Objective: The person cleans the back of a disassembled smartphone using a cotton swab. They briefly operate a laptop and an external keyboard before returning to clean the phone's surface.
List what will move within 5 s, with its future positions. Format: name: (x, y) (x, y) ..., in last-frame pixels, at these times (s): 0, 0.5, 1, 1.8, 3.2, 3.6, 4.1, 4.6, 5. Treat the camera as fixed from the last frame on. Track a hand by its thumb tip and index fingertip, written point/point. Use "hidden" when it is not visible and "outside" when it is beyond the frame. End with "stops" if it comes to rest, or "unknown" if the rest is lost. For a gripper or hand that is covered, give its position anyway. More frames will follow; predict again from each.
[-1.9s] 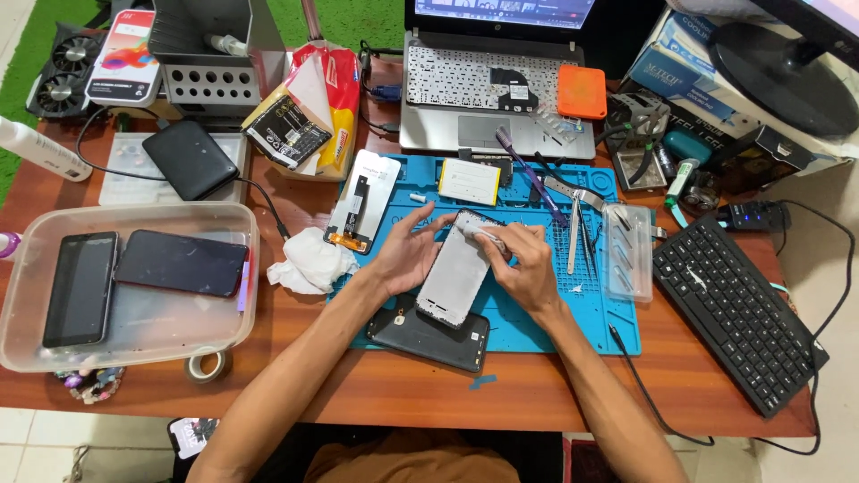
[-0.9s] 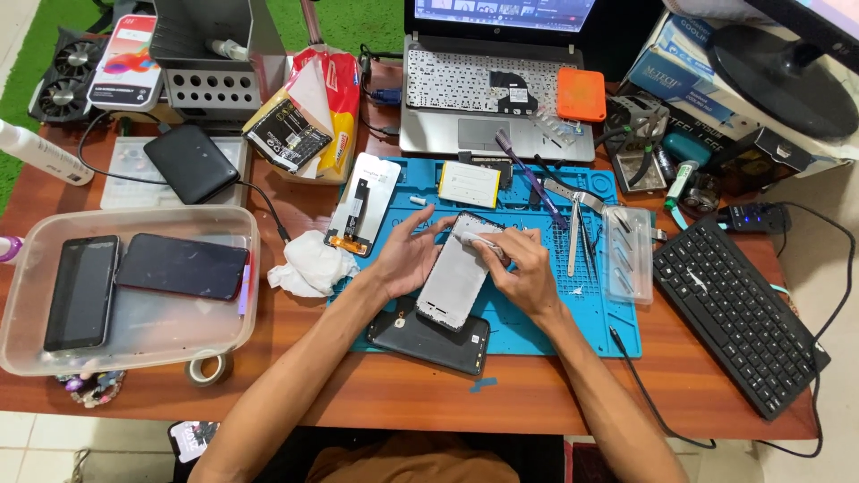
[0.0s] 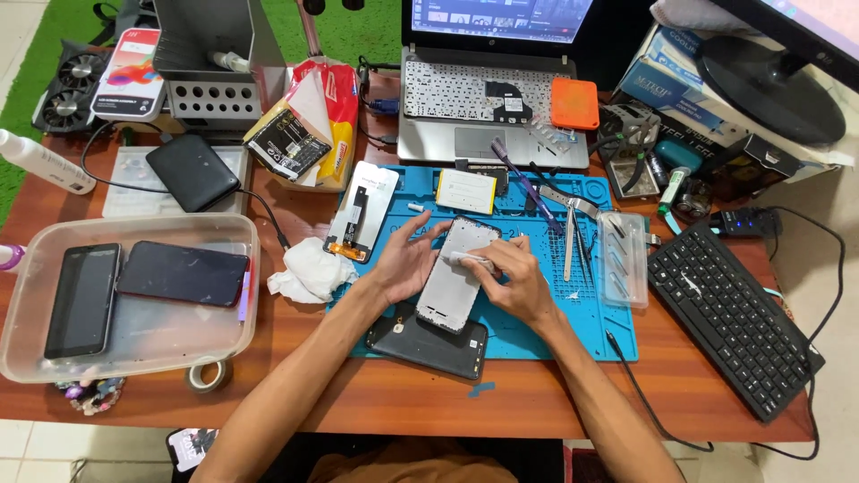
left hand: (425, 213)/(456, 224) (431, 213)/(456, 220) (430, 210)/(434, 193) (428, 210)/(427, 198) stops
right hand: (466, 258)/(462, 256) (482, 244)/(476, 228) (482, 228)/(483, 224) (470, 151)/(487, 142) (462, 149)/(478, 130) (466, 148)/(484, 142) stops

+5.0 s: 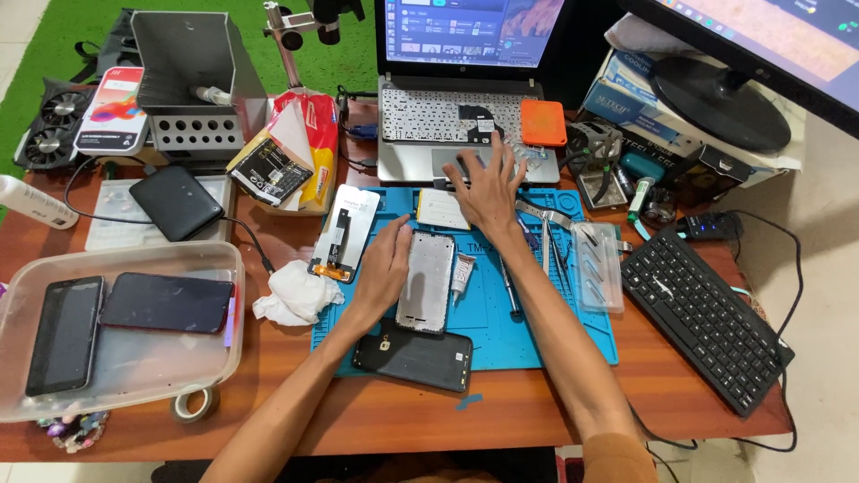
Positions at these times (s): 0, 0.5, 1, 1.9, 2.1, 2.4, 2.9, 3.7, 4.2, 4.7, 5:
left hand: (405, 225)/(410, 214) (405, 225)/(410, 214) (405, 224)/(410, 214) (407, 225)/(411, 214) (407, 226)/(411, 215) (410, 222)/(413, 213) (547, 265)/(549, 244) (634, 295)/(658, 285) (667, 312)/(683, 298) (687, 315)/(699, 292) (689, 318)/(692, 292)
right hand: (446, 166)/(460, 159) (442, 166)/(457, 152) (444, 165)/(461, 156) (447, 164)/(461, 154) (446, 163)/(462, 144) (457, 173)/(472, 151) (677, 289)/(679, 291) (744, 329)/(744, 306) (709, 327)/(705, 318) (707, 331)/(735, 324) (732, 339)/(742, 330)

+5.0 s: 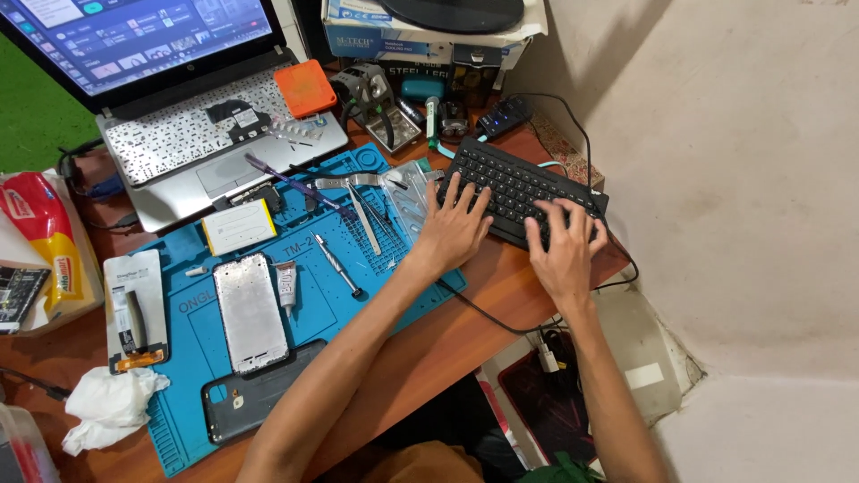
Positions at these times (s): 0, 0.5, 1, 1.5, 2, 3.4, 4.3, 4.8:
left hand: (492, 219)/(489, 193) (489, 216)/(483, 191) (491, 216)/(479, 191) (492, 216)/(480, 188) (501, 201)/(479, 175) (504, 211)/(502, 182) (494, 219)/(493, 185) (492, 215)/(491, 183)
right hand: (529, 220)/(536, 206) (536, 220)/(536, 203) (507, 221)/(525, 198) (501, 221)/(513, 202) (507, 225)/(527, 204) (510, 220)/(518, 215) (526, 228)/(554, 209) (506, 218)/(510, 207)

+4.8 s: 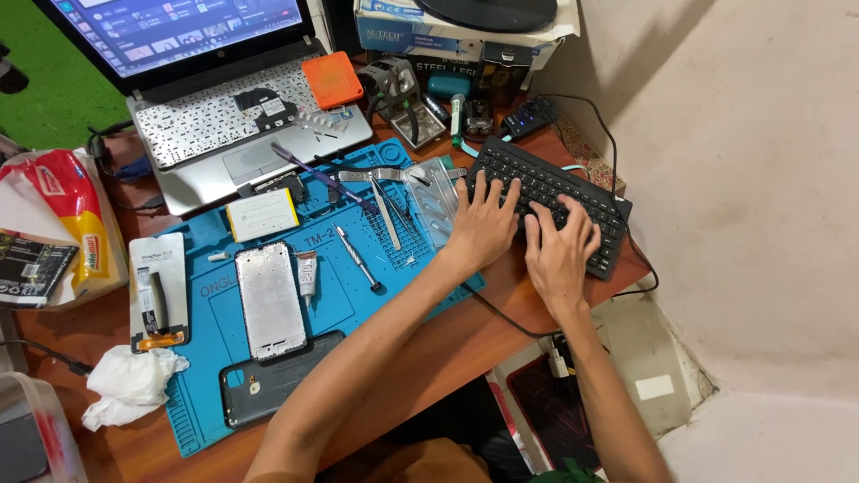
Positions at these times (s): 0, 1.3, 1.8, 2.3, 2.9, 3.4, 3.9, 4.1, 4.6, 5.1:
silver smartphone frame: (271, 302) (271, 302) (271, 302) (271, 302) (279, 301) (259, 291) (252, 278) (258, 277) (260, 267) (276, 274)
small glue tube: (306, 275) (306, 275) (306, 275) (306, 275) (306, 275) (313, 226) (331, 205) (338, 200) (318, 206) (309, 214)
left hand: (516, 215)/(516, 183) outside unknown
right hand: (531, 219)/(534, 207) (303, 217)/(317, 185) (285, 220)/(298, 200) (284, 233)/(285, 220) (288, 255)/(296, 255) (309, 217)/(298, 206) (325, 200)/(309, 194) (345, 177)/(317, 190) (308, 222)/(302, 199) (294, 226)/(282, 218)

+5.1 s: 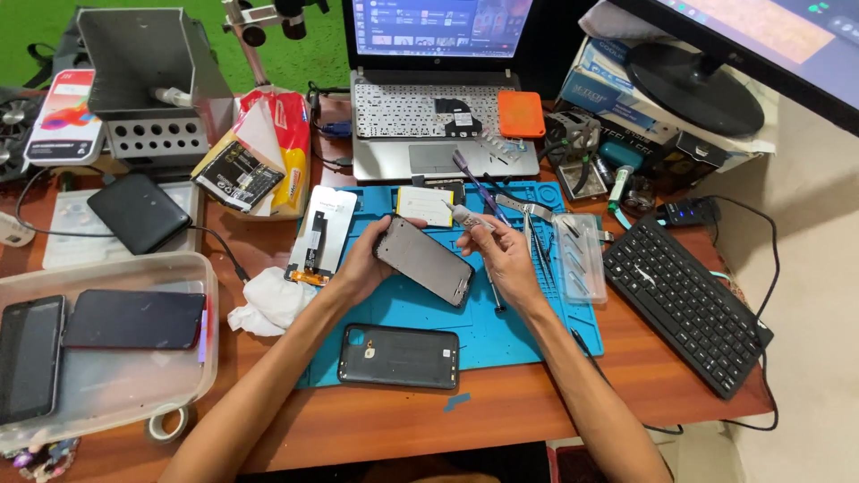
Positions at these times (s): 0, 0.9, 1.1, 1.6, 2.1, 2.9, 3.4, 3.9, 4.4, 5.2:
small glue tube: (472, 220) (421, 253) (419, 251) (415, 265) (411, 271) (409, 274) (408, 276) (409, 276) (408, 278) (438, 252)
left hand: (389, 216)/(423, 221) (390, 234)/(421, 238) stops
right hand: (474, 227)/(461, 216) (426, 259)/(413, 252) (422, 256)/(412, 251) (412, 266)/(406, 263) (413, 273)/(403, 268) (413, 274)/(402, 270) (411, 274)/(397, 270) (411, 275)/(397, 270) (409, 278)/(396, 275) (437, 260)/(428, 253)

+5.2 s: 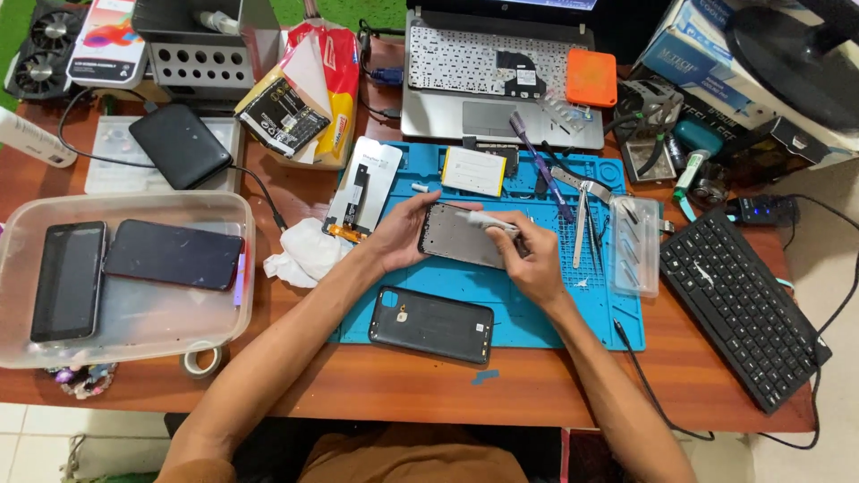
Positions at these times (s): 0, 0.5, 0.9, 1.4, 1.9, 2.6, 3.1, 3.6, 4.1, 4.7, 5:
small glue tube: (493, 224) (463, 251) (454, 248) (452, 248) (450, 250) (455, 251) (457, 251) (461, 251) (460, 251) (498, 225) (475, 228)
left hand: (434, 192)/(473, 204) (436, 190)/(473, 212) (440, 185)/(476, 209) (440, 182)/(474, 209) (439, 185)/(476, 209) (441, 186)/(479, 210) (440, 186)/(477, 210) (438, 186)/(475, 207) (436, 190)/(472, 199) (455, 216)/(474, 200) (462, 223)/(477, 199)
right hand: (486, 232)/(478, 223) (462, 248)/(454, 240) (452, 251)/(449, 245) (450, 250)/(444, 246) (450, 252)/(444, 248) (452, 250)/(447, 249) (452, 251)/(449, 251) (457, 250)/(454, 250) (458, 250)/(453, 249) (494, 226)/(495, 223) (508, 212)/(504, 205)

